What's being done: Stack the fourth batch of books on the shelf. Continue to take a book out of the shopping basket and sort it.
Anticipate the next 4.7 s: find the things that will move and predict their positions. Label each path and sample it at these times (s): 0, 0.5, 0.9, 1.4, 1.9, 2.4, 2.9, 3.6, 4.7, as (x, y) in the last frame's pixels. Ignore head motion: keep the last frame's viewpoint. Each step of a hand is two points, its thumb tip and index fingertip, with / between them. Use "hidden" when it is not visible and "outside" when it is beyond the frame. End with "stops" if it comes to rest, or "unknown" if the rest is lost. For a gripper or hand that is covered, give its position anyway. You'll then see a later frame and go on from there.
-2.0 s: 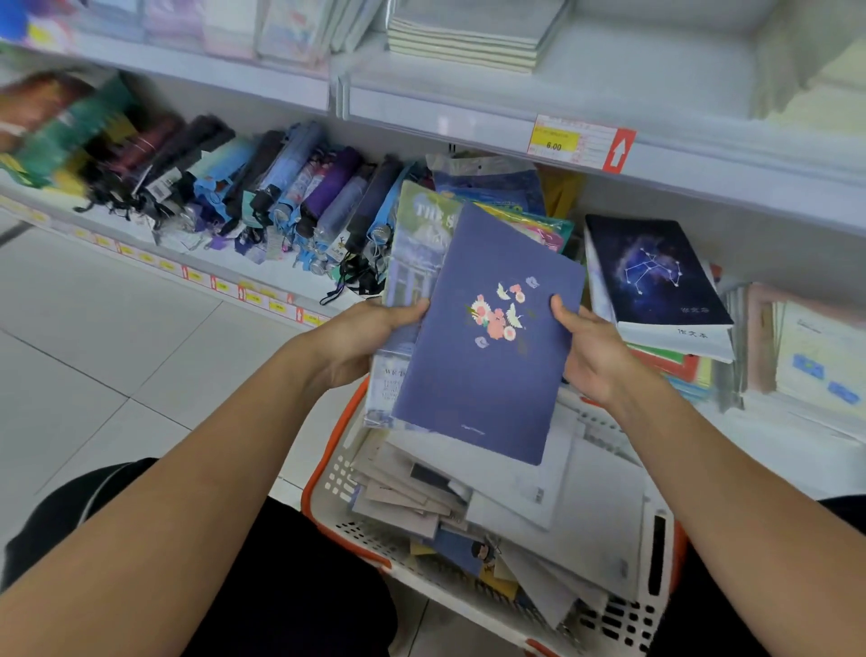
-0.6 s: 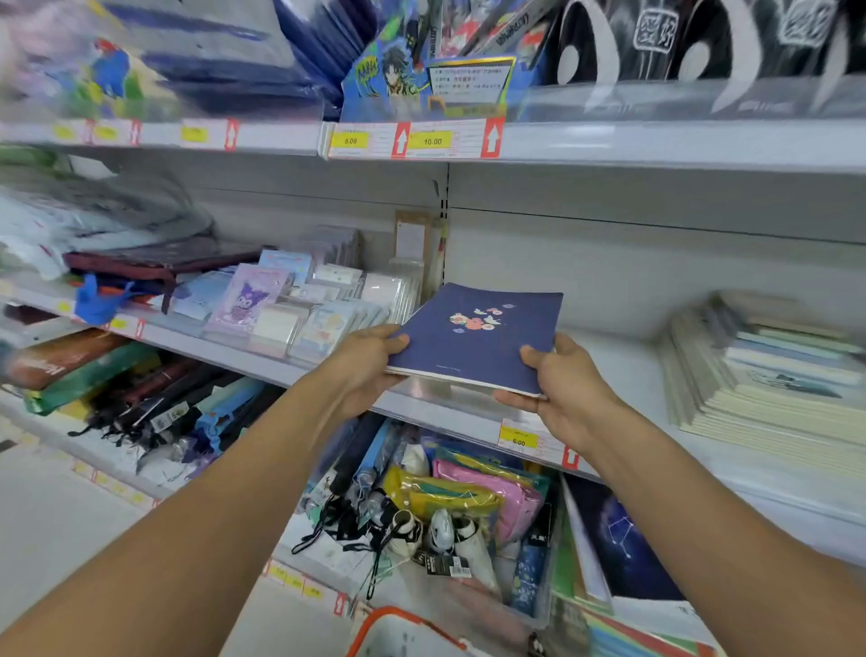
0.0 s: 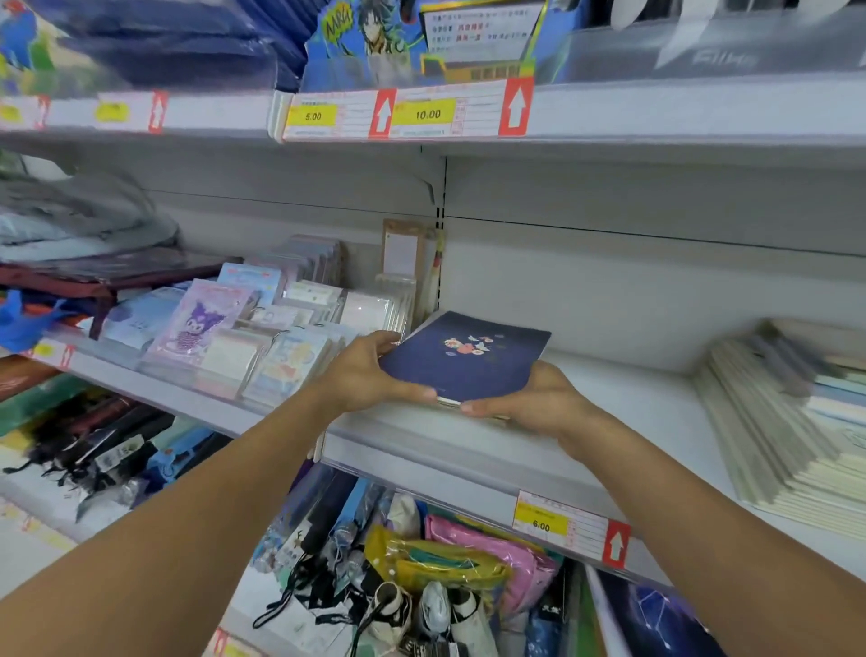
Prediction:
navy notebook with flowers: (467, 356) (464, 344) (463, 344) (465, 397) stops
left hand: (434, 395)/(402, 343) (424, 377)/(405, 340) (424, 378)/(401, 349) outside outside outside outside outside outside
right hand: (460, 412)/(472, 378) (473, 393)/(485, 374) (473, 387)/(485, 381) outside outside outside outside outside outside

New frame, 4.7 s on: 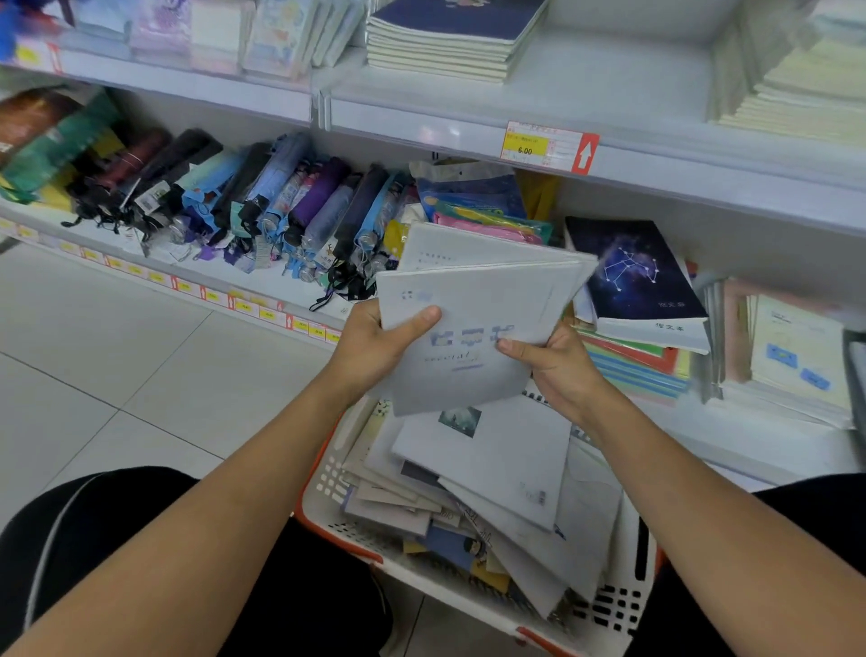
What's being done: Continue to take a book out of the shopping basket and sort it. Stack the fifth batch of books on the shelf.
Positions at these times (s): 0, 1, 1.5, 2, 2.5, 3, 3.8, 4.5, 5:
white notebook with puzzle-piece design: (467, 335) (432, 119) outside outside outside outside hidden hidden hidden
white notebook with green picture: (487, 450) (487, 450) (487, 450) (487, 450) (487, 450) (487, 450) (491, 448) (392, 362) (392, 354)
white notebook with crescent moon: (575, 522) (575, 522) (575, 522) (575, 522) (575, 522) (575, 522) (575, 522) (528, 492) (554, 469)
left hand: (430, 309)/(437, 300) (381, 149)/(368, 121) outside (431, 8)/outside (409, 28)/(386, 12) (398, 22)/outside (438, 443)/(417, 442) (379, 335)/(375, 336) (389, 327)/(385, 332)
right hand: (499, 349)/(500, 314) (488, 206)/(489, 166) outside outside/(531, 6) (471, 55)/(506, 28) (522, 24)/(530, 11) (494, 473)/(535, 404) (473, 490)/(500, 423) (512, 419)/(518, 419)

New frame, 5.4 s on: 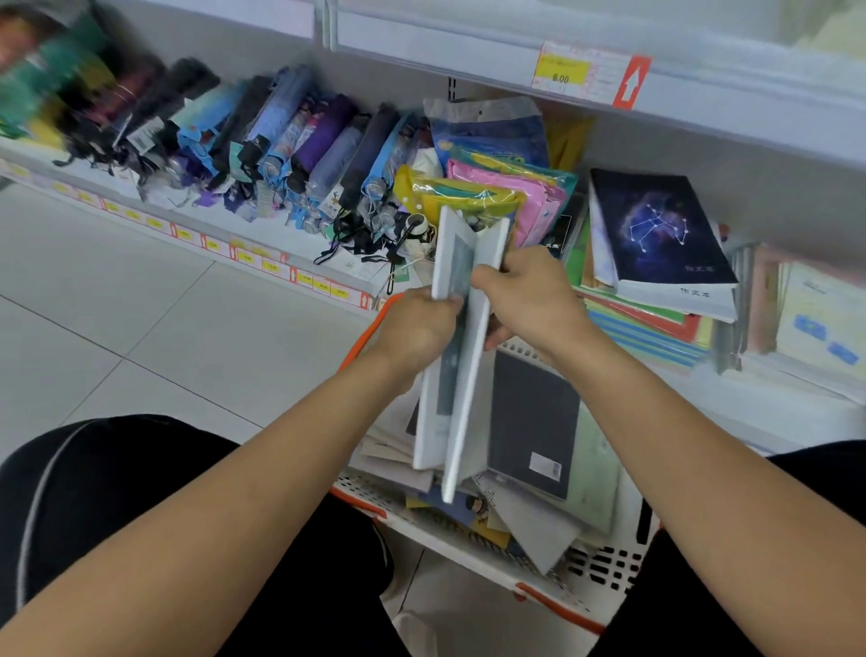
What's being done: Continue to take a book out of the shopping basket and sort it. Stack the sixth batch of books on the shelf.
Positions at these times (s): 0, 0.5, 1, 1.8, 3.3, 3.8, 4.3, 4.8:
white notebook with green picture: (447, 339) (484, 167) hidden hidden hidden hidden hidden hidden
white notebook with crescent moon: (476, 355) (478, 290) (467, 344) outside outside hidden hidden hidden
dark charcoal notebook: (532, 420) (532, 420) (532, 420) (532, 420) hidden (492, 413) (506, 417) (434, 341)
left hand: (461, 289)/(466, 311) (451, 278)/(458, 264) (445, 340)/(440, 309) (383, 26)/(384, 19) outside (429, 321)/(420, 325) (424, 395)/(424, 382) (414, 305)/(429, 316)
right hand: (479, 275)/(472, 294) (509, 268)/(559, 231) (485, 355)/(495, 317) (524, 110)/(528, 77) outside (452, 383)/(473, 340) (497, 386)/(513, 360) (449, 367)/(439, 342)

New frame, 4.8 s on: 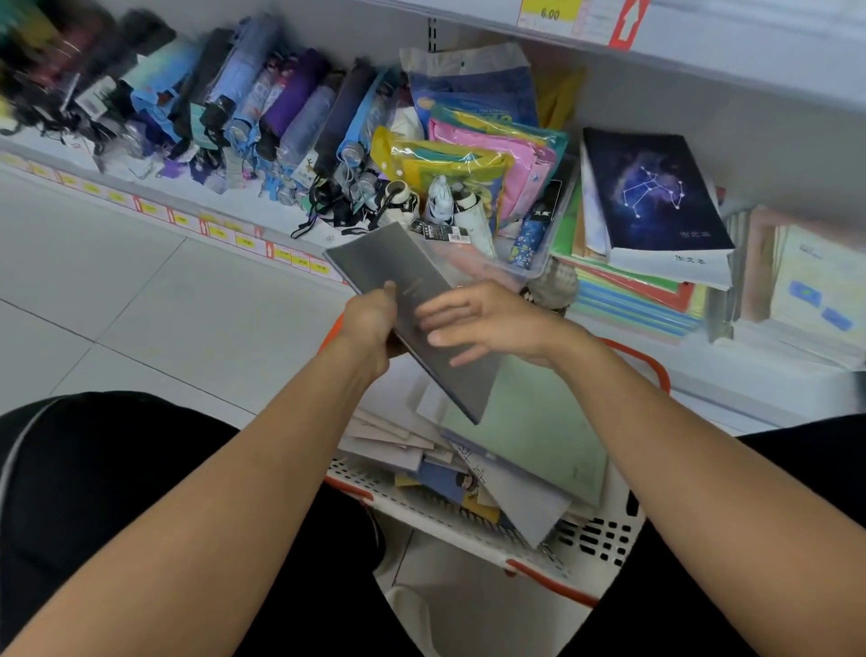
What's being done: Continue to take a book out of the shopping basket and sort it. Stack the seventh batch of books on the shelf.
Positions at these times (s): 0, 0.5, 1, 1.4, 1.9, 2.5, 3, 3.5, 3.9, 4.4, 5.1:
dark charcoal notebook: (417, 318) (388, 302) (376, 298) (419, 320) (410, 373) (461, 245) hidden hidden hidden hidden hidden
light green notebook: (534, 427) (520, 418) (539, 406) (444, 320) (440, 310) (459, 312) (459, 266) outside outside outside outside
left hand: (394, 280)/(411, 292) (369, 255)/(370, 257) (356, 248)/(358, 252) (413, 262)/(419, 273) (420, 265)/(424, 260) (404, 303)/(412, 284) (422, 294)/(409, 256) outside outside outside outside
right hand: (433, 346)/(421, 319) (494, 419)/(538, 346) (517, 375)/(537, 341) (432, 281)/(438, 283) (421, 305)/(433, 263) (477, 329)/(492, 290) (463, 295)/(477, 264) outside outside outside outside

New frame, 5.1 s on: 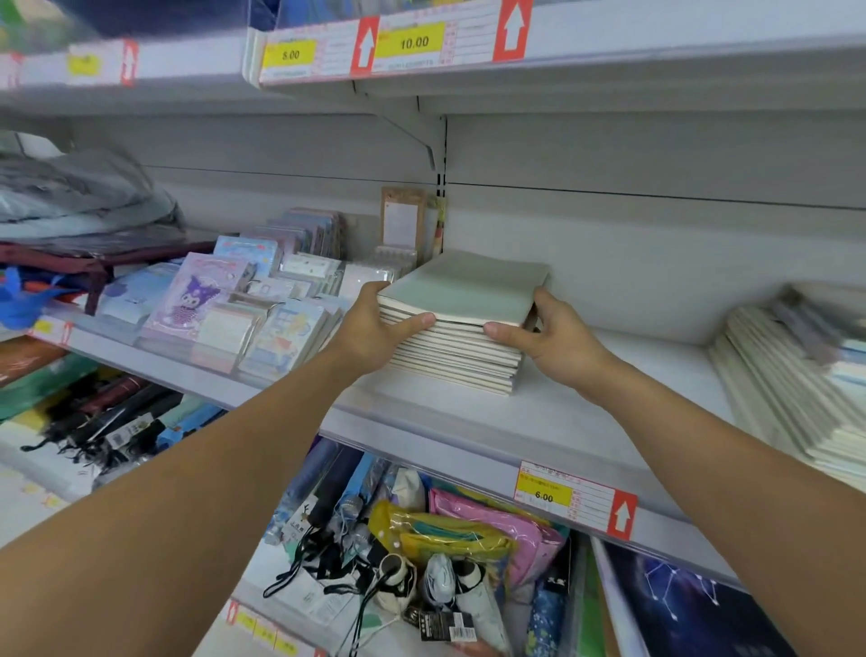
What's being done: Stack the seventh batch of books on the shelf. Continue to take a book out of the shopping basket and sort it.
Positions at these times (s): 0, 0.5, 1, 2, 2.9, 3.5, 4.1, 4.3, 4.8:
left hand: (432, 315)/(395, 287) (408, 365)/(391, 341) outside outside outside outside outside outside outside
right hand: (486, 328)/(498, 299) (548, 357)/(539, 338) outside outside outside outside outside outside outside

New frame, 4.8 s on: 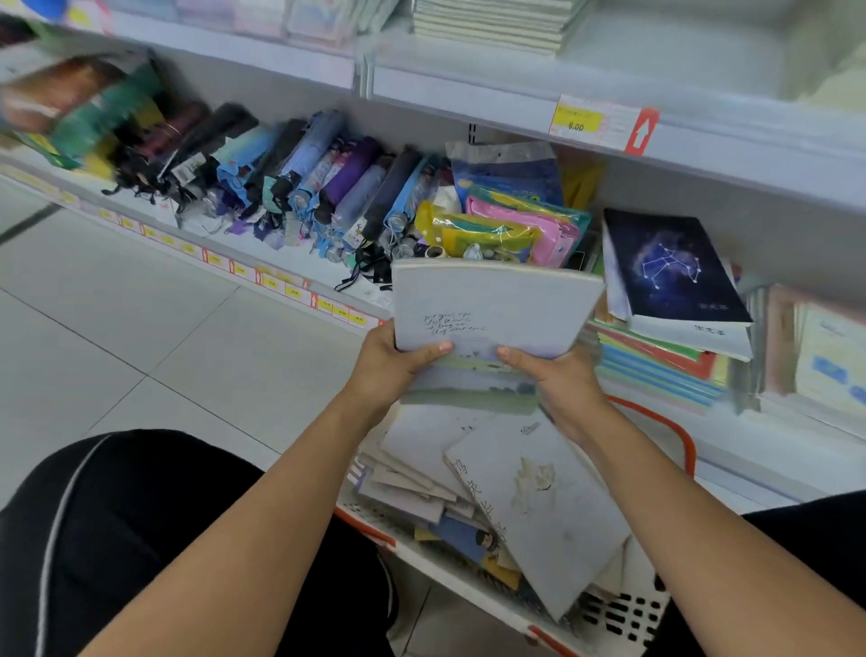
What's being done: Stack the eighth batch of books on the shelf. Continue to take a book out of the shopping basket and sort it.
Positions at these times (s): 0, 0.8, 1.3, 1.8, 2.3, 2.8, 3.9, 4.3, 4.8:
white notebook with green landscape: (487, 335) outside outside outside stops
white notebook with beige flower: (539, 504) hidden hidden hidden (531, 494) (534, 496) (460, 449) (438, 443) (420, 418)
pink notebook: hidden hidden hidden hidden hidden hidden (557, 516) (550, 507) (574, 354)
left hand: (446, 350)/(441, 325) outside outside outside (447, 439)/(434, 462) (466, 456)/(450, 440) (438, 453)/(430, 439) (419, 426)/(414, 419) (386, 405)/(385, 386)
right hand: (497, 352)/(503, 341) outside outside outside (518, 471)/(560, 441) (522, 472)/(552, 434) (537, 453)/(557, 443) (539, 483)/(561, 462) (578, 324)/(576, 307)

